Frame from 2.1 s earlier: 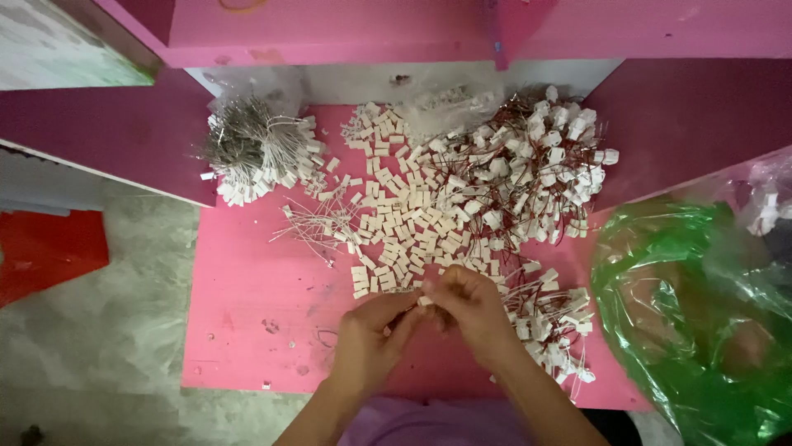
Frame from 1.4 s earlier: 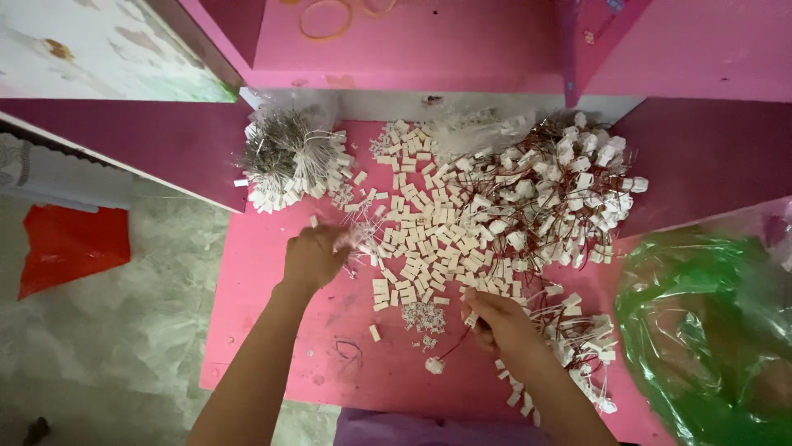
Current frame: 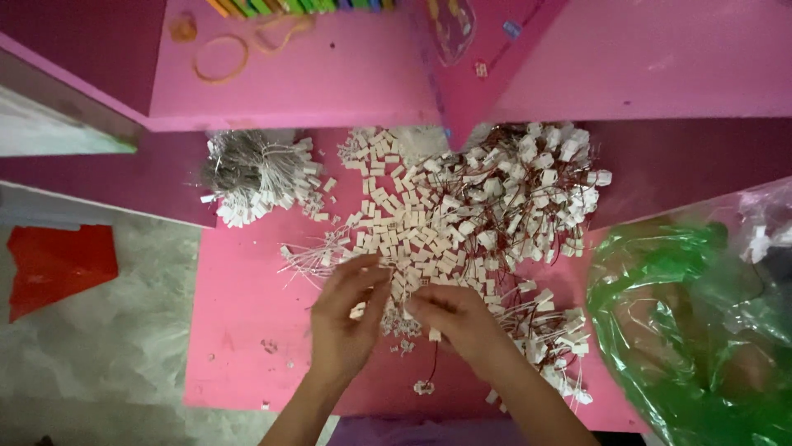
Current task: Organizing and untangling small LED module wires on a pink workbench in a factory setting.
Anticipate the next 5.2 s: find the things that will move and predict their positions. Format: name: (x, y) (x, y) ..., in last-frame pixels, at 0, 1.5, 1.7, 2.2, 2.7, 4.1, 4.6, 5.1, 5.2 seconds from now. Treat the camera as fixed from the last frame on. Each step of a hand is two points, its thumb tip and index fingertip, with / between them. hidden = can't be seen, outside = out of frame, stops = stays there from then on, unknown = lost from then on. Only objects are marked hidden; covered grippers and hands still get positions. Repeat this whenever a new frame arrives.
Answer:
red-wired white module: (432, 363) (423, 433) (436, 377) (426, 388) (432, 351) (410, 346) (405, 347) (413, 346) (431, 345)
white wire lead with plug: hidden (375, 345) (376, 360) (415, 316) (410, 332) hidden hidden hidden (391, 352)
left hand: (387, 291)/(392, 277) (377, 283)/(389, 284) (393, 302)/(406, 306) (398, 333)/(405, 333) (386, 346)/(384, 350) (389, 351)/(383, 356) (392, 350)/(389, 356) (396, 347)/(395, 353) (390, 333)/(392, 339)
right hand: (411, 307)/(405, 310) (397, 375)/(388, 363) (440, 310)/(434, 288) (435, 316)/(429, 311) (436, 318)/(421, 316) (418, 332)/(410, 329) (412, 337)/(407, 325) (420, 336)/(414, 327) (440, 330)/(432, 327)

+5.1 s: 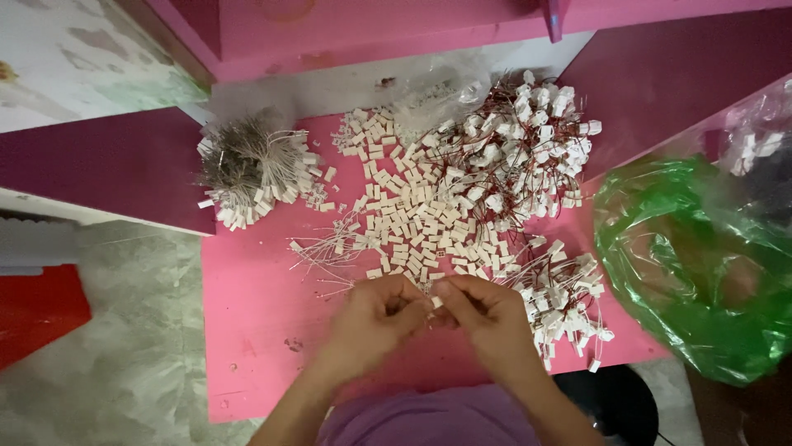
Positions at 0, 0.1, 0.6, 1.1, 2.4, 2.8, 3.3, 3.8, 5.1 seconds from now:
red-wired white module: (437, 304) (451, 302) (482, 312) (456, 309) (451, 297) (449, 302) hidden hidden hidden
white wire lead with plug: hidden (410, 321) (453, 321) hidden (428, 304) (472, 292) (532, 277) (599, 259) (599, 259)
left hand: (422, 306)/(421, 313) (411, 297)/(413, 304) (416, 324)/(419, 316) (443, 297)/(443, 287) (440, 310)/(439, 291) (441, 316)/(441, 301) (358, 305)/(364, 293) (384, 300)/(382, 294) (418, 281)/(429, 281)
right hand: (444, 291)/(434, 287) (458, 285)/(448, 286) (496, 282)/(488, 294) (455, 290)/(446, 300) (464, 282)/(461, 290) (454, 289)/(456, 300) (613, 271)/(605, 269) (481, 240)/(493, 237) (433, 301)/(427, 315)

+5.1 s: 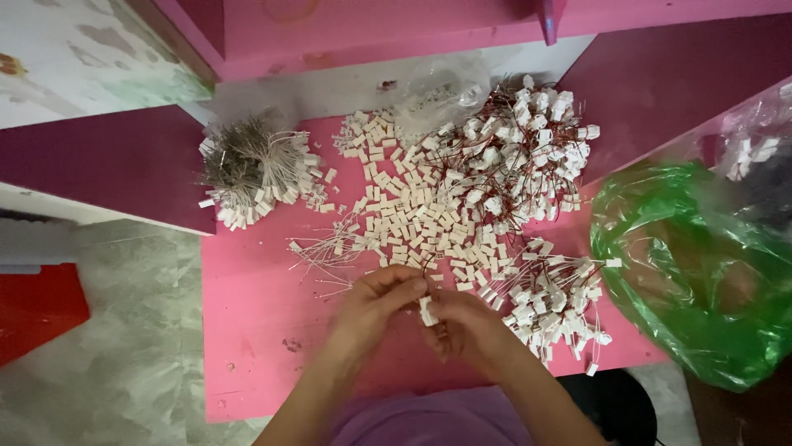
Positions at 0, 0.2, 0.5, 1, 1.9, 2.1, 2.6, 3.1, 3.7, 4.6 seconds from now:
red-wired white module: (427, 302) (419, 316) (434, 279) (383, 319) (387, 332) (387, 332) (422, 301) (424, 304) (415, 308) (454, 303)
small white connector housing: hidden hidden hidden hidden (433, 279) (426, 289) (441, 288) (440, 288) (431, 302) (480, 293)
left hand: (418, 284)/(428, 284) (411, 269)/(417, 270) (431, 290)/(427, 291) (397, 296)/(397, 296) (402, 304)/(400, 308) (405, 306)/(403, 308) (418, 313)/(414, 314) (422, 319)/(412, 321) (411, 313)/(405, 316) (405, 316)/(400, 310)
right hand: (432, 304)/(427, 318) (426, 322)/(423, 334) (458, 284)/(446, 271) (460, 283)/(456, 275) (433, 287)/(436, 271) (431, 295)/(432, 289) (456, 289)/(442, 277) (449, 291)/(433, 281) (433, 306)/(417, 300) (484, 287)/(472, 287)

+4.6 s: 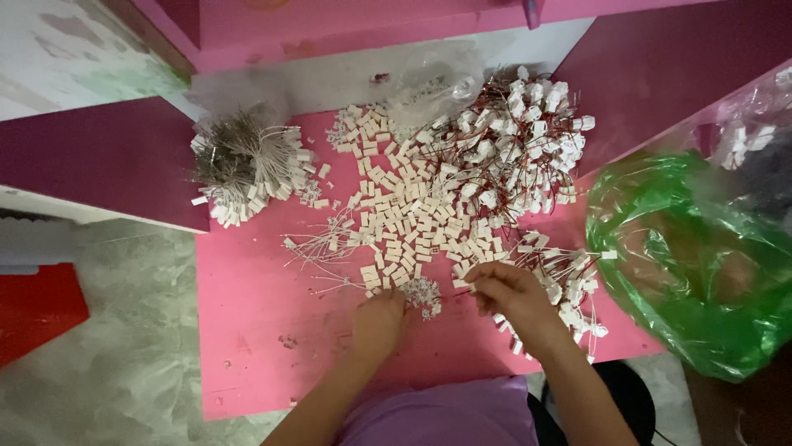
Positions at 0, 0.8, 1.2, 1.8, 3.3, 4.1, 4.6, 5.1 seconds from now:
red-wired white module: (450, 297) (422, 291) (413, 290) hidden (427, 343) (429, 356) (440, 321) (427, 323)
small white connector housing: (476, 287) (428, 289) (433, 281) (432, 276) (428, 316) (436, 326) (463, 290) (447, 294)
white wire lead with plug: hidden hidden hidden hidden hidden (394, 285) (402, 326) (392, 324)
left hand: (403, 312)/(398, 306) (420, 291)/(420, 276) (427, 290)/(428, 269) (424, 286)/(426, 270) (377, 286)/(380, 275) (388, 252)/(400, 252) (422, 298)/(432, 303) (422, 282)/(435, 293)
right hand: (480, 281)/(468, 281) (434, 286)/(425, 287) (440, 267)/(438, 271) (440, 261)/(443, 267) (414, 291)/(411, 286) (413, 302)/(409, 307) (449, 261)/(439, 268) (441, 268)/(431, 272)

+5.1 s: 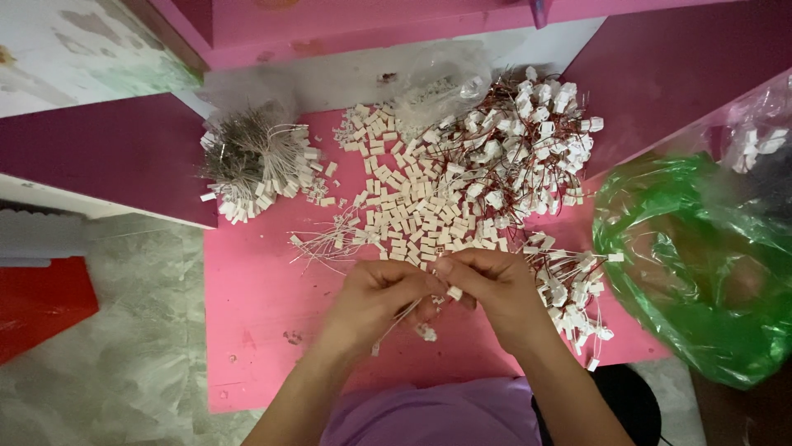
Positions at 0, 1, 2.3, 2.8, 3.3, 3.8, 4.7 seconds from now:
red-wired white module: (433, 321) (427, 305) (394, 256) hidden hidden hidden hidden
small white connector housing: (454, 292) (440, 280) (457, 283) (438, 286) (438, 283) (435, 286) (442, 292)
white wire lead with plug: (398, 321) (403, 319) (423, 303) (402, 301) (405, 298) (403, 300) hidden
left hand: (429, 280)/(442, 290) (431, 290)/(435, 306) (429, 310)/(427, 294) (421, 301)/(423, 298) (424, 296)/(427, 288) (421, 298)/(421, 292) (424, 294)/(426, 301)
right hand: (448, 266)/(438, 270) (447, 260)/(435, 257) (470, 277)/(457, 261) (453, 276)/(445, 271) (450, 275)/(442, 269) (446, 277)/(440, 271) (453, 279)/(440, 281)

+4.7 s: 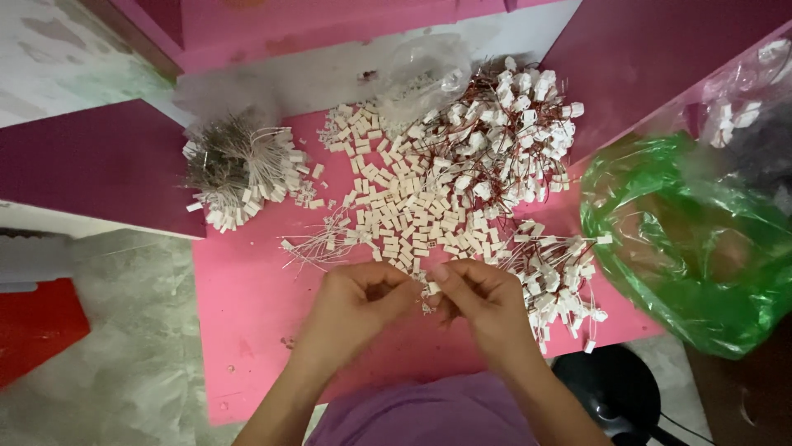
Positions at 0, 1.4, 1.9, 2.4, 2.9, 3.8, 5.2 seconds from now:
small white connector housing: (433, 287) (435, 289) (433, 290) (484, 279) (462, 294) (426, 302) (437, 283)
white wire lead with plug: hidden hidden (407, 305) (447, 301) (436, 316) (408, 326) hidden
left hand: (414, 291)/(417, 298) (425, 289)/(420, 290) (408, 274)/(414, 284) (390, 297)/(393, 285) (398, 295)/(389, 286) (412, 284)/(408, 272) (433, 296)/(426, 287)
right hand: (443, 274)/(431, 277) (441, 271)/(428, 283) (446, 272)/(434, 283) (490, 262)/(484, 280) (461, 276)/(461, 297) (429, 286)/(428, 302) (448, 266)/(448, 274)

